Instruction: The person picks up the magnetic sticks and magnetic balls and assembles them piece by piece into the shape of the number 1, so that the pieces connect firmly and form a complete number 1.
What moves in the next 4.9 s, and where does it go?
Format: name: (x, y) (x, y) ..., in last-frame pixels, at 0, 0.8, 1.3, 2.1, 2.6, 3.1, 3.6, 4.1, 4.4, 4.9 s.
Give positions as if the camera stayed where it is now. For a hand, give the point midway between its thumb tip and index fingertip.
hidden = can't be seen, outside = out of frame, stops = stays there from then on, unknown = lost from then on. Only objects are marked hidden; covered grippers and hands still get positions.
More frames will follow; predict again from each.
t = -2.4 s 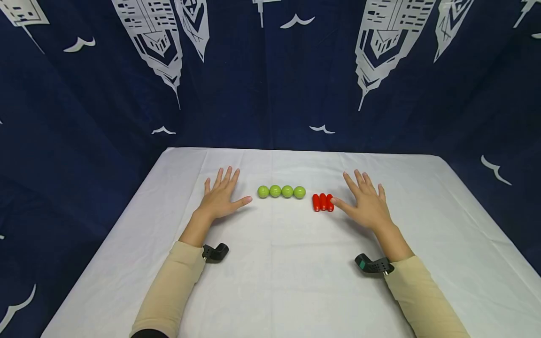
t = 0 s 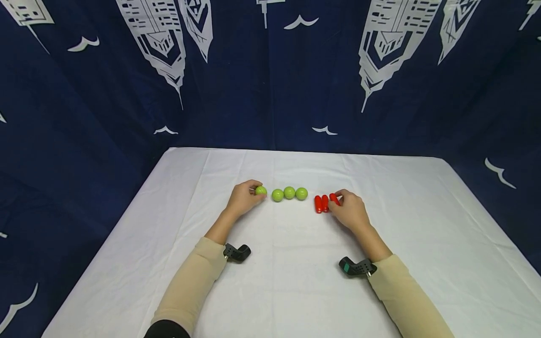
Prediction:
red magnetic stick: (335, 200) (321, 197) (309, 200) (289, 206) (280, 210) (275, 213) (272, 212) (271, 210) (269, 209) (267, 207)
right hand: (340, 199) (327, 196) (313, 198) (295, 203) (285, 208) (280, 210) (278, 209) (277, 209) stops

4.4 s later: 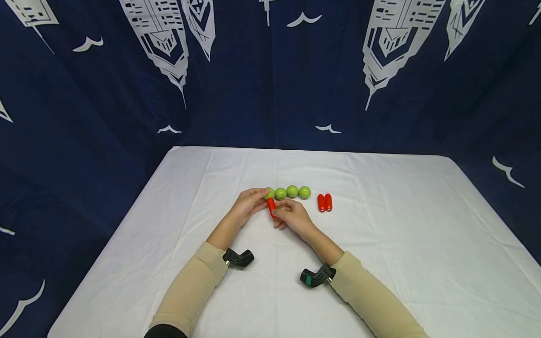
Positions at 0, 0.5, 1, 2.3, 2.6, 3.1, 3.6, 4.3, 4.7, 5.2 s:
left hand: (275, 191) (272, 191) (270, 193) (273, 209) (273, 207) (275, 201) stops
right hand: (278, 209) (276, 209) (272, 210) (273, 209) (273, 209) (275, 207) (283, 196) (286, 184) (283, 191) (284, 193)

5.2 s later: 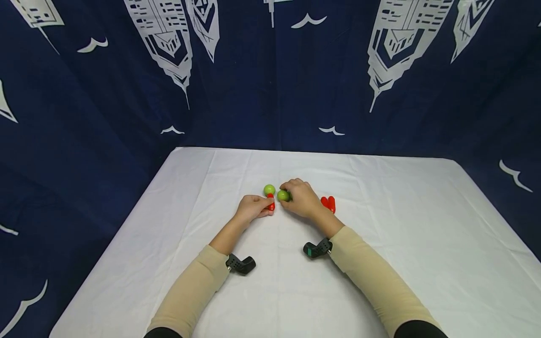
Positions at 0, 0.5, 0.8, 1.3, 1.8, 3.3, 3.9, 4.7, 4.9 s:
green magnetic ball: (283, 196) (282, 194) (281, 194) (280, 199) (278, 203) (273, 215) (274, 214) stops
right hand: (287, 195) (285, 194) (285, 194) (284, 199) (283, 204) (278, 216) stops

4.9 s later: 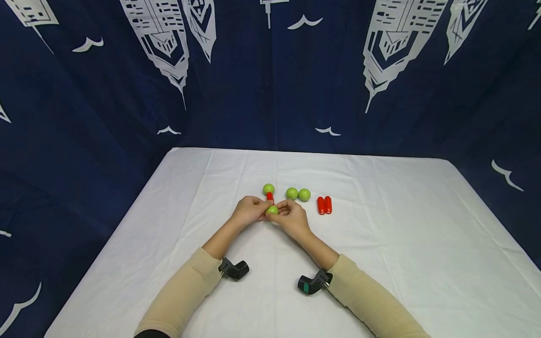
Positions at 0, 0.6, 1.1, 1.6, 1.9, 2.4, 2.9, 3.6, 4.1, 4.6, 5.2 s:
right hand: (277, 212) (278, 211) (279, 210) (294, 203) (309, 197) (332, 192) (336, 198) (336, 202) (337, 202) (335, 197) (326, 196)

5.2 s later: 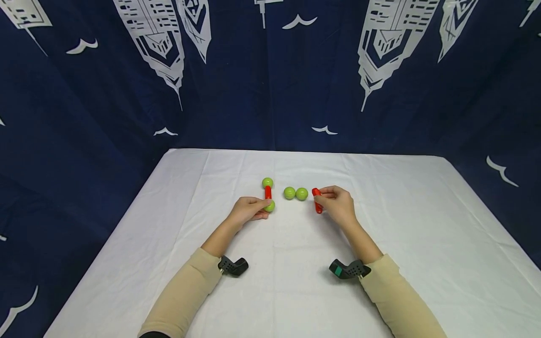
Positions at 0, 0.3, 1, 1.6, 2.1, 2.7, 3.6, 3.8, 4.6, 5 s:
red magnetic stick: (318, 195) (313, 199) (298, 208) (287, 216) (281, 222) (274, 221) (269, 219) stops
right hand: (323, 194) (318, 196) (304, 204) (293, 214) (286, 219) (279, 219) (275, 217) stops

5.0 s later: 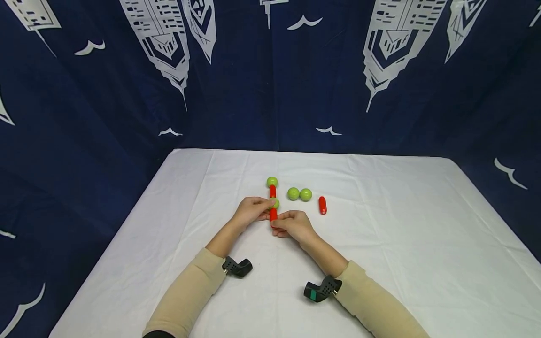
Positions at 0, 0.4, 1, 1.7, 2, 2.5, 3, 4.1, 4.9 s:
left hand: (280, 203) (280, 211) stops
right hand: (278, 221) (280, 218) (280, 217) (292, 207) (303, 195) (308, 182) (306, 178) (297, 193) (297, 188)

